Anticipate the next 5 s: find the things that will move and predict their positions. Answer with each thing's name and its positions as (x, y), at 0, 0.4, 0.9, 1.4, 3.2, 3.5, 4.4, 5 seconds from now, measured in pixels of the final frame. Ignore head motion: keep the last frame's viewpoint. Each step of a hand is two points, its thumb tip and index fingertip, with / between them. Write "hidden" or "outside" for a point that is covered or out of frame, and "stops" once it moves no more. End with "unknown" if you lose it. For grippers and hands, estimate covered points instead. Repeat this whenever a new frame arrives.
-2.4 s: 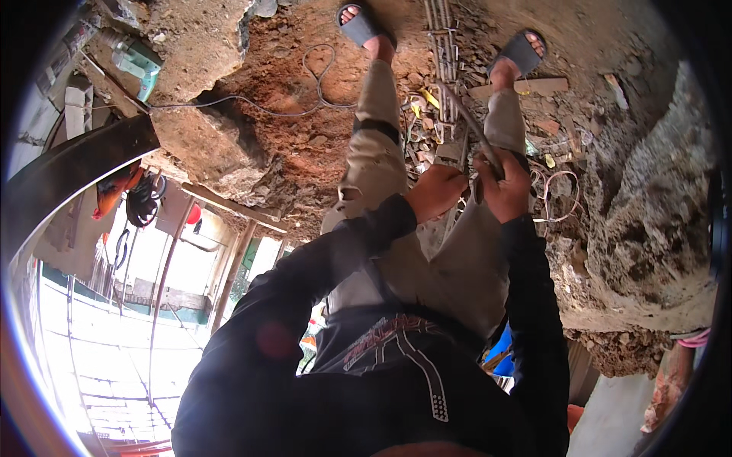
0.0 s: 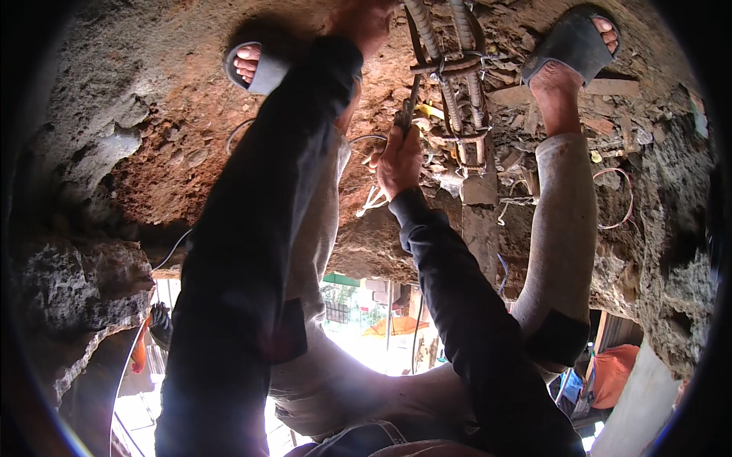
long metal rebar tying tool: (408, 111) (390, 85) (391, 66) (385, 79) (376, 66) (360, 68) (356, 59) (354, 66)
left hand: (381, 16)/(378, 18) (395, 21)/(398, 17) (394, 29)/(400, 24) (398, 22)/(405, 14) (400, 35)/(416, 34) (410, 26)/(416, 27) (421, 25)/(421, 22) (419, 12)/outside
right hand: (392, 127)/(391, 134) (376, 102)/(371, 108) (353, 92)/(355, 99) (350, 96)/(369, 98) (353, 66)/(352, 81) (340, 64)/(337, 78) (348, 69)/(335, 77) (350, 66)/(328, 81)

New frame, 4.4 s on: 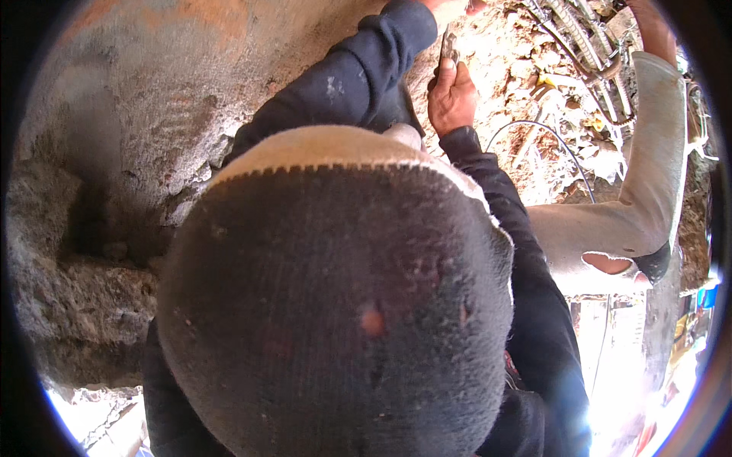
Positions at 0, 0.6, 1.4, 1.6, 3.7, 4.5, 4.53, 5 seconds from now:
long metal rebar tying tool: (448, 46) (450, 53) (494, 42) (473, 44) (461, 52) (479, 45) stops
right hand: (446, 58)/(440, 75) (445, 52)/(435, 81) (493, 60)/(485, 68) (475, 59)/(460, 76) (465, 69)/(462, 108) (484, 56)/(466, 90) stops

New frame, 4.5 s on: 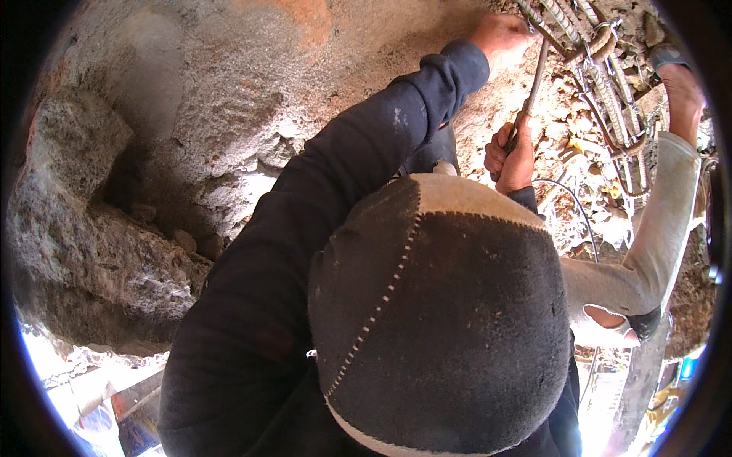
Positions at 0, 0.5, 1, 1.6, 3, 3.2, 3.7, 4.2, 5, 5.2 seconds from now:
long metal rebar tying tool: (527, 105) (524, 107) (524, 106) (521, 109) (518, 108) (520, 109) (519, 111) (517, 109) (490, 133) (517, 117)
left hand: (535, 39)/(533, 42) (533, 40)/(532, 47) (535, 38)/(532, 44) (538, 41)/(533, 42) (536, 49)/(529, 41) (535, 49)/(536, 43) (534, 48)/(538, 48) (544, 46)/(545, 54) (542, 55)/(532, 51) (553, 59)/(535, 49)
right hand: (530, 118)/(506, 144) (528, 119)/(503, 146) (527, 118)/(502, 143) (524, 119)/(500, 146) (523, 120)/(494, 148) (526, 119)/(497, 146) (524, 119)/(496, 147) (526, 117)/(492, 142) (515, 110)/(486, 130) (508, 114)/(493, 134)

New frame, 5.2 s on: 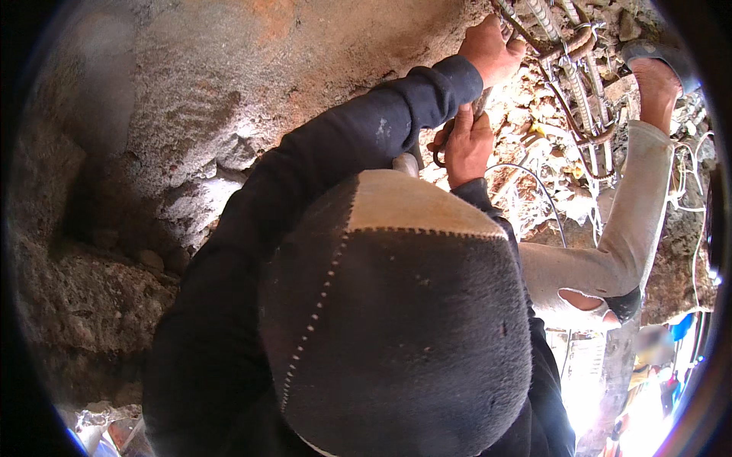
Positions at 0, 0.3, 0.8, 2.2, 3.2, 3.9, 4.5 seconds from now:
long metal rebar tying tool: (480, 103) (484, 98) (485, 99) (681, 242) hidden (699, 179) hidden
left hand: (518, 44)/(499, 34) (510, 41)/(490, 37) (517, 44)/(495, 27) (498, 32)/(497, 42) (462, 49)/(461, 42) (452, 264)/(450, 234) (535, 321)/(456, 290)
right hand: (470, 100)/(454, 121) (468, 108)/(464, 123) (476, 105)/(458, 119) (637, 268)/(629, 254) unknown

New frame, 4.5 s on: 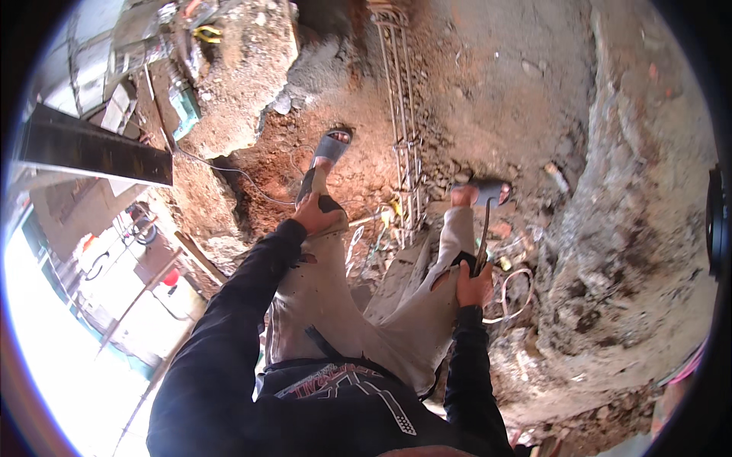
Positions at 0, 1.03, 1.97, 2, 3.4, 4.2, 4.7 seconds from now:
long metal rebar tying tool: (483, 244) (417, 158) (443, 136) (443, 136) (433, 35) (440, 50) (436, 25)
left hand: (335, 213)/(315, 191) (385, 101)/(365, 88) (395, 23)/(359, 17) (395, 24)/(358, 18) (389, 36)/(383, 25) (395, 108)/(387, 91) (405, 44)/(375, 34)
right hand: (462, 263)/(485, 262) (397, 177)/(402, 190) (434, 134)/(431, 145) (432, 135)/(430, 145) (441, 42)/(448, 39) (450, 55)/(461, 57) (434, 36)/(438, 33)

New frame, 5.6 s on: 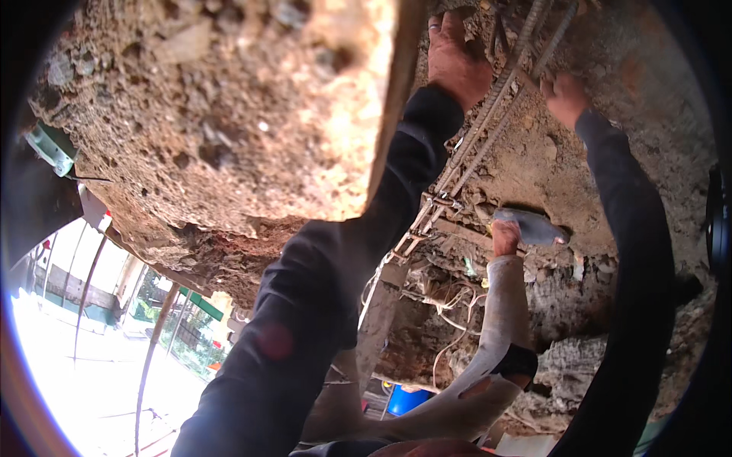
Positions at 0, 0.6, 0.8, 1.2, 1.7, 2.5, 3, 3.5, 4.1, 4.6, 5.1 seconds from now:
long metal rebar tying tool: (526, 78) (557, 99) (554, 94) (578, 70) (544, 89) (520, 105) (567, 99) (523, 104) (512, 114) stops
rusty rectangular rebar stirrup: (499, 40) (496, 60) (484, 55) (492, 61) (492, 73) (470, 104) (467, 114) (486, 114) (481, 115) (465, 115) (474, 123)
left hand: (474, 48)/(476, 17) (488, 32)/(493, 13) (463, 15)/(461, 1) (488, 24)/(492, 7) (493, 36)/(482, 46) (442, 80)/(451, 69) (458, 105)/(461, 79) (480, 77)/(473, 100) (470, 75)/(462, 100) (452, 89)/(446, 96) (462, 89)/(457, 111)
right hand: (553, 83)/(558, 85) (544, 108)/(534, 119) (539, 96)/(539, 109) (567, 81)/(573, 85) (556, 116)/(561, 123) (536, 131)/(536, 126) (565, 121)/(570, 115) (535, 117)/(529, 101) (519, 125)/(514, 107) (532, 97)/(523, 74) (529, 130)/(521, 109)

